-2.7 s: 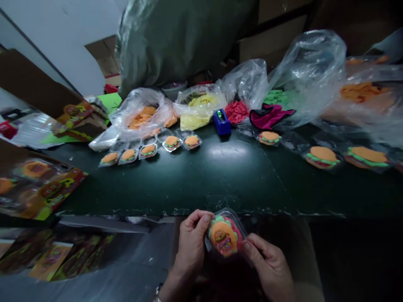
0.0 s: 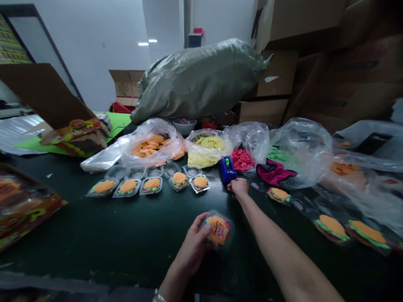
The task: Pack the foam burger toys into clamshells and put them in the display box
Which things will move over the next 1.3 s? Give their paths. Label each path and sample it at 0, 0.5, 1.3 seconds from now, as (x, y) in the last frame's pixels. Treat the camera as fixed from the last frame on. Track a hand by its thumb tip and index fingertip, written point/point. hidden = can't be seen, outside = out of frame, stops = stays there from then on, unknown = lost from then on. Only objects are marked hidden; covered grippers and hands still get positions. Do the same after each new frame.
burger toy in labelled clamshell: (217, 229) (233, 248) outside
left hand: (212, 222)/(211, 215) (225, 237)/(223, 225) (249, 289)/(248, 262)
right hand: (228, 174)/(227, 175) (259, 277)/(264, 297) outside

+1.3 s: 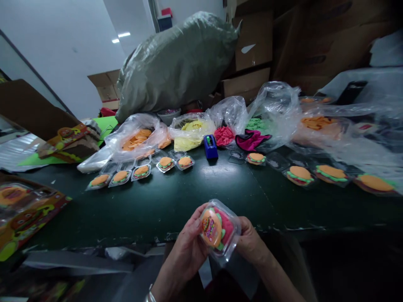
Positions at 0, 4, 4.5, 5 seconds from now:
burger toy in labelled clamshell: (219, 229) outside outside outside
burger toy in clear clamshell: (99, 181) (99, 181) (98, 188) (104, 232)
left hand: (203, 220)/(210, 207) outside (98, 183)/(98, 181) (114, 232)/(114, 220)

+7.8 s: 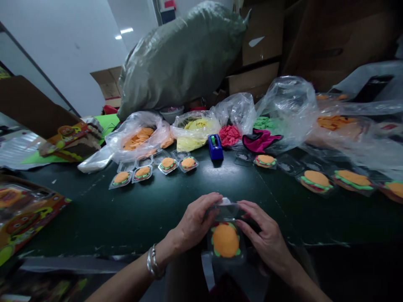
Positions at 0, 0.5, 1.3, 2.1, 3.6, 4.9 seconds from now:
burger toy in clear clamshell: (225, 239) (222, 224) (229, 220) (231, 220) (232, 211) (219, 206)
left hand: (216, 211)/(223, 199) (214, 182)/(215, 183) (207, 182)/(211, 182) (211, 184)/(212, 183) (215, 184)/(213, 178) (142, 181)/(136, 174)
right hand: (240, 220)/(235, 208) (231, 188)/(233, 190) (230, 184)/(232, 185) (232, 183)/(233, 184) (225, 178)/(218, 172) (219, 176)/(218, 175)

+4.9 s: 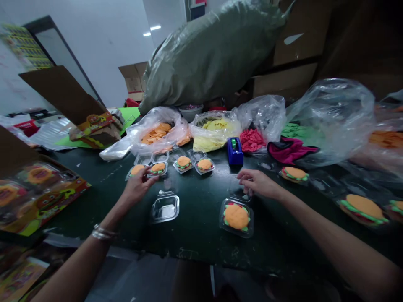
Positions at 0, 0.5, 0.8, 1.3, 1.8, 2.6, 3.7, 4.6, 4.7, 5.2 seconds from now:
burger toy in clear clamshell: (237, 216) (237, 216) (237, 215) (241, 222) (239, 223) (237, 222) (238, 223) (244, 226) (242, 225) (249, 230)
left hand: (158, 177)/(153, 169) (226, 177)/(226, 167) (240, 181)/(239, 173) (229, 193)/(237, 184) (222, 242)/(246, 228) (233, 242)/(236, 209) (235, 243)/(238, 212) (234, 212)/(229, 213) (235, 213)/(228, 215) (239, 215)/(239, 212)
right hand: (240, 183)/(238, 181) (249, 206)/(254, 184) (238, 230)/(255, 201) (235, 236)/(253, 201) (236, 242)/(244, 204) (239, 238)/(237, 207) (245, 241)/(236, 210) (246, 240)/(246, 214) (248, 242)/(247, 214) (250, 239)/(255, 213)

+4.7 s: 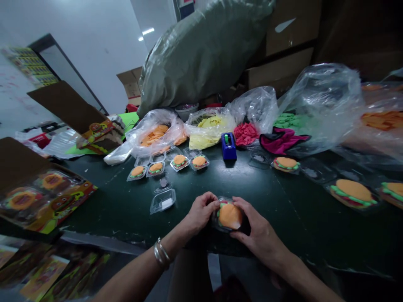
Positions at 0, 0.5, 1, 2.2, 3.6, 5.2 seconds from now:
burger toy in clear clamshell: (229, 216) (235, 219) (229, 221) outside outside (276, 257)
left hand: (223, 205)/(218, 207) (226, 206)/(227, 204) (219, 207)/(218, 210) outside outside (265, 282)/(260, 282)
right hand: (237, 231)/(234, 205) (237, 228)/(242, 204) (234, 233)/(235, 206) outside outside (290, 288)/(286, 281)

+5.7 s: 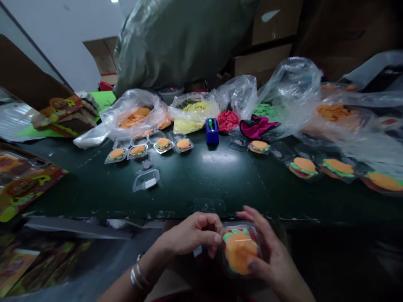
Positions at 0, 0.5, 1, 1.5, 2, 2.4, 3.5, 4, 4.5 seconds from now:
burger toy in clear clamshell: (241, 249) outside (218, 283) (218, 196) (215, 185) (215, 190) (212, 263) (219, 243) (220, 239)
left hand: (226, 240)/(219, 240) (211, 292)/(215, 292) (206, 261)/(204, 264) (208, 194)/(203, 198) (212, 170)/(211, 173) (210, 173)/(212, 176) (211, 242)/(211, 240) (220, 252)/(223, 232) (220, 231)/(224, 227)
right hand: (251, 256)/(246, 215) outside/(224, 286) (223, 292)/(228, 256) (231, 186)/(229, 191) (224, 174)/(222, 180) (228, 179)/(225, 187) unknown

